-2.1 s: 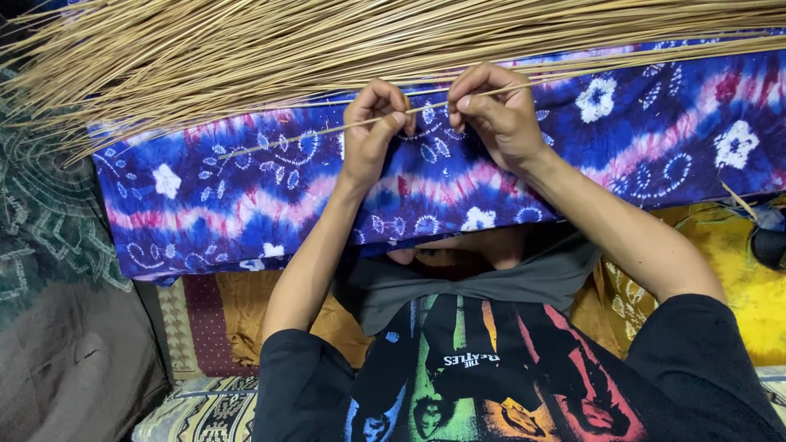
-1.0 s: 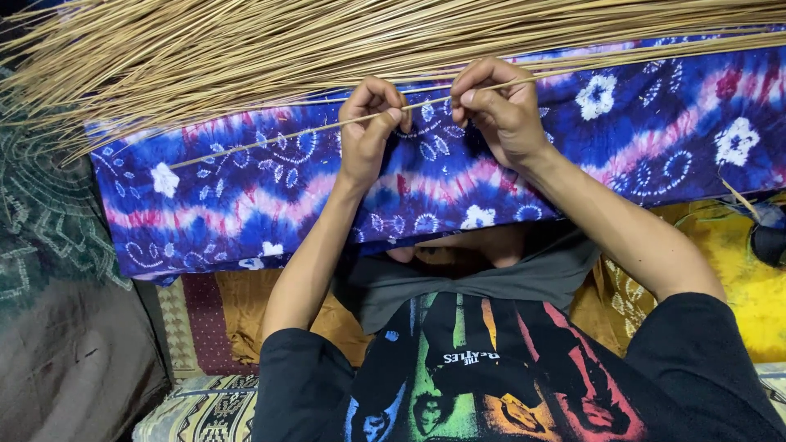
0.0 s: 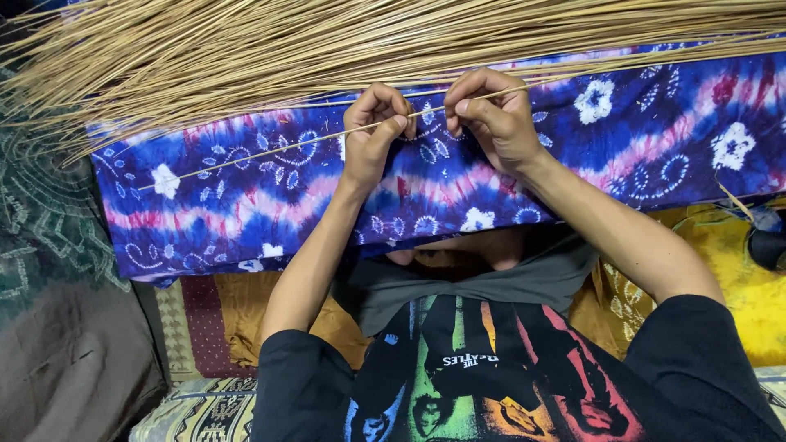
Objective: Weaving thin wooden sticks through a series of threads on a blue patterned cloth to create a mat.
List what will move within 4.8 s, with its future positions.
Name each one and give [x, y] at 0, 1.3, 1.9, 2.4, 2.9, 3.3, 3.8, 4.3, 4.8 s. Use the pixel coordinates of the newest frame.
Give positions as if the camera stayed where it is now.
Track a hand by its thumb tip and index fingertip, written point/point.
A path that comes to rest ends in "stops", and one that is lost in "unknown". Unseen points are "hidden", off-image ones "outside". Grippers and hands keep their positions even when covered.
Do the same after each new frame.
thin tapered wooden stick: [445, 107] [426, 113] [416, 115] [399, 116] [380, 123] [387, 122] [391, 122] [385, 123] [384, 127]

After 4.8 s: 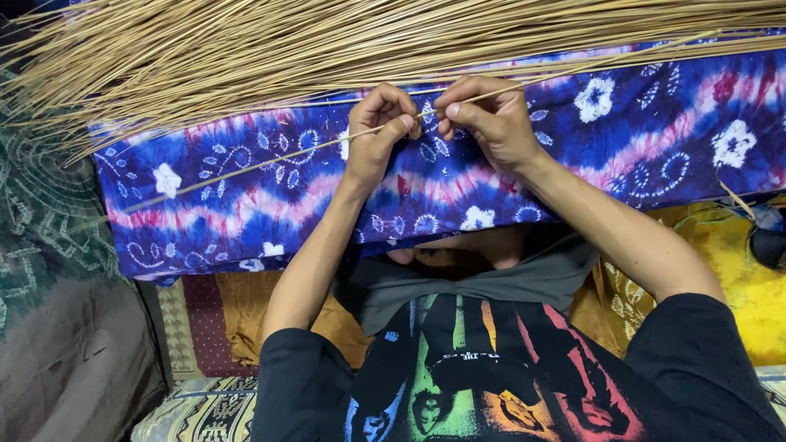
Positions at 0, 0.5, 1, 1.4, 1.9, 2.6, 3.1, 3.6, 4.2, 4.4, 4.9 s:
thin tapered wooden stick: [383, 125] [368, 132] [337, 146] [314, 140] [294, 149] [302, 155] [294, 157] [274, 163] [265, 167] [266, 168] [249, 172]

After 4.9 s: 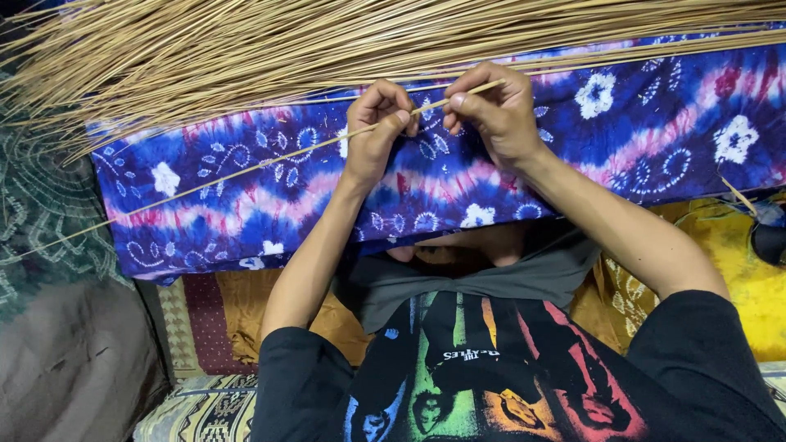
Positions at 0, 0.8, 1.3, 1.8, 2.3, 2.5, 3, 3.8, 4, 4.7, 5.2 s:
thin tapered wooden stick: [248, 169] [238, 174] [227, 178] [221, 180] [218, 195] [224, 190] [220, 189] [271, 146] [276, 140] stops
left hand: [409, 110]/[406, 110] [416, 114]/[412, 114] [407, 111]/[404, 111] [408, 106]/[406, 107] [414, 104]/[418, 107] [414, 103]/[419, 108] [411, 105]/[416, 109] [421, 111]/[421, 109] [416, 109]/[416, 108] [424, 118]/[423, 113] [415, 110]/[412, 108]
right hand: [449, 96]/[451, 95] [440, 107]/[442, 103] [473, 74]/[467, 82] [452, 90]/[454, 90] [446, 93]/[444, 93] [446, 100]/[446, 93] [452, 95]/[443, 95] [458, 98]/[462, 97] [454, 102]/[459, 98] [439, 117]/[437, 111] [463, 99]/[461, 99]

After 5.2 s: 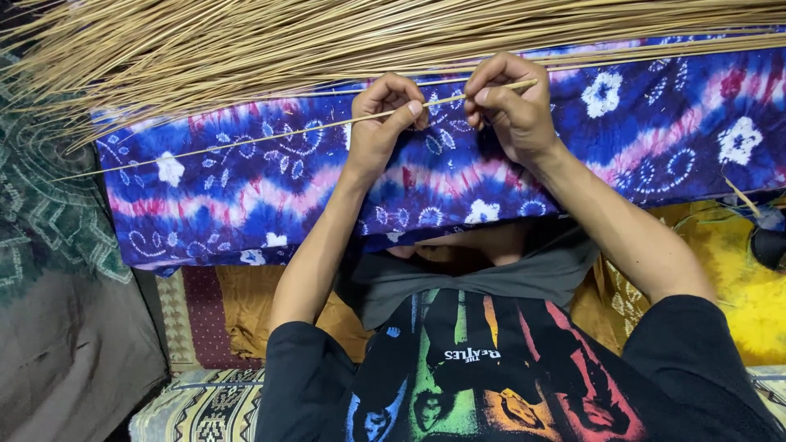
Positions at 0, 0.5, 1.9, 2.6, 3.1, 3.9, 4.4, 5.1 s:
thin tapered wooden stick: [289, 134] [279, 132] [274, 145] [259, 152] [248, 158] [241, 160] [237, 172] [284, 171]
left hand: [424, 103]/[422, 102] [415, 98]/[412, 98] [421, 105]/[419, 105] [426, 107]/[424, 97] [426, 111]/[423, 101] [420, 104]/[418, 97] [425, 106]/[423, 97] [434, 126]/[436, 118]
right hand: [472, 93]/[470, 93] [489, 78]/[485, 79] [461, 100]/[459, 97] [461, 99]/[453, 89] [457, 104]/[449, 95] [473, 84]/[467, 76] [477, 89]/[467, 74] [475, 121]/[466, 117]

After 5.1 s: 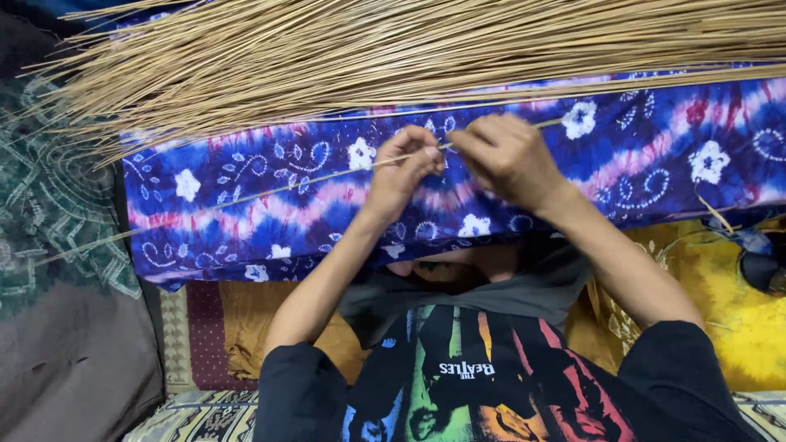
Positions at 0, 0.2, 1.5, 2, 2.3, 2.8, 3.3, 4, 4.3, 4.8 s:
thin tapered wooden stick: [295, 185] [347, 161] [482, 198] [469, 199] stops
thin tapered wooden stick: hidden hidden hidden hidden hidden hidden [370, 68] [325, 70] [339, 81] [321, 94]
left hand: [431, 147]/[433, 141] [449, 173]/[456, 169] [405, 209]/[401, 207] [422, 155]/[417, 151] [440, 109]/[433, 109] [414, 84]/[408, 86] [427, 88]/[425, 75] [323, 61]/[337, 66] [363, 63]/[374, 67] [399, 74]/[406, 73]
right hand: [467, 142]/[459, 139] [487, 149]/[479, 145] [653, 172]/[658, 166] [607, 124]/[605, 116] [471, 75]/[470, 73] [475, 80]/[480, 75] [479, 53]/[474, 36] [561, 23]/[567, 23] [574, 23]/[585, 18] [478, 63]/[476, 59]

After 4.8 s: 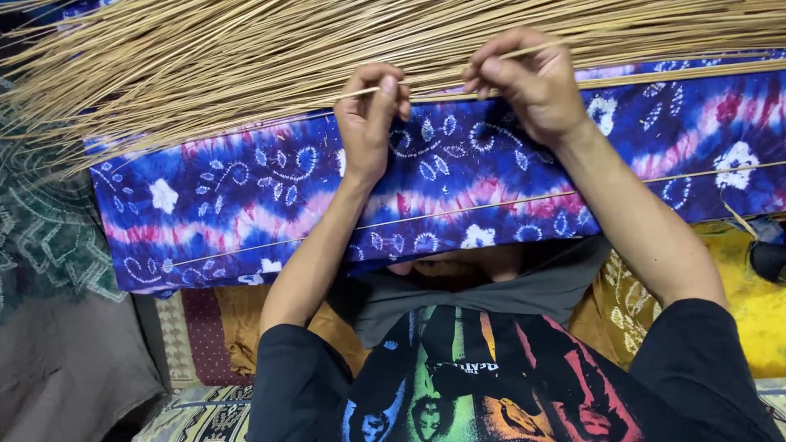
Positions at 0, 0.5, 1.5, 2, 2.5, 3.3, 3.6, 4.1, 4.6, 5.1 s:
thin tapered wooden stick: [301, 107] [292, 112] [273, 137] [258, 150] [250, 153] [259, 130] [273, 136] [250, 158] [244, 157] [241, 159]
left hand: [391, 80]/[399, 78] [388, 84]/[393, 82] [422, 104]/[420, 99] [433, 102]/[431, 97] [436, 104]/[434, 97] [421, 94]/[422, 90] stops
right hand: [484, 62]/[482, 58] [502, 56]/[496, 53] [466, 99]/[466, 85] [455, 90]/[457, 89] [453, 93]/[456, 95] [480, 75]/[485, 69] [471, 84]/[471, 72] [485, 69]/[488, 69] [461, 82]/[469, 78] [462, 86]/[461, 94]

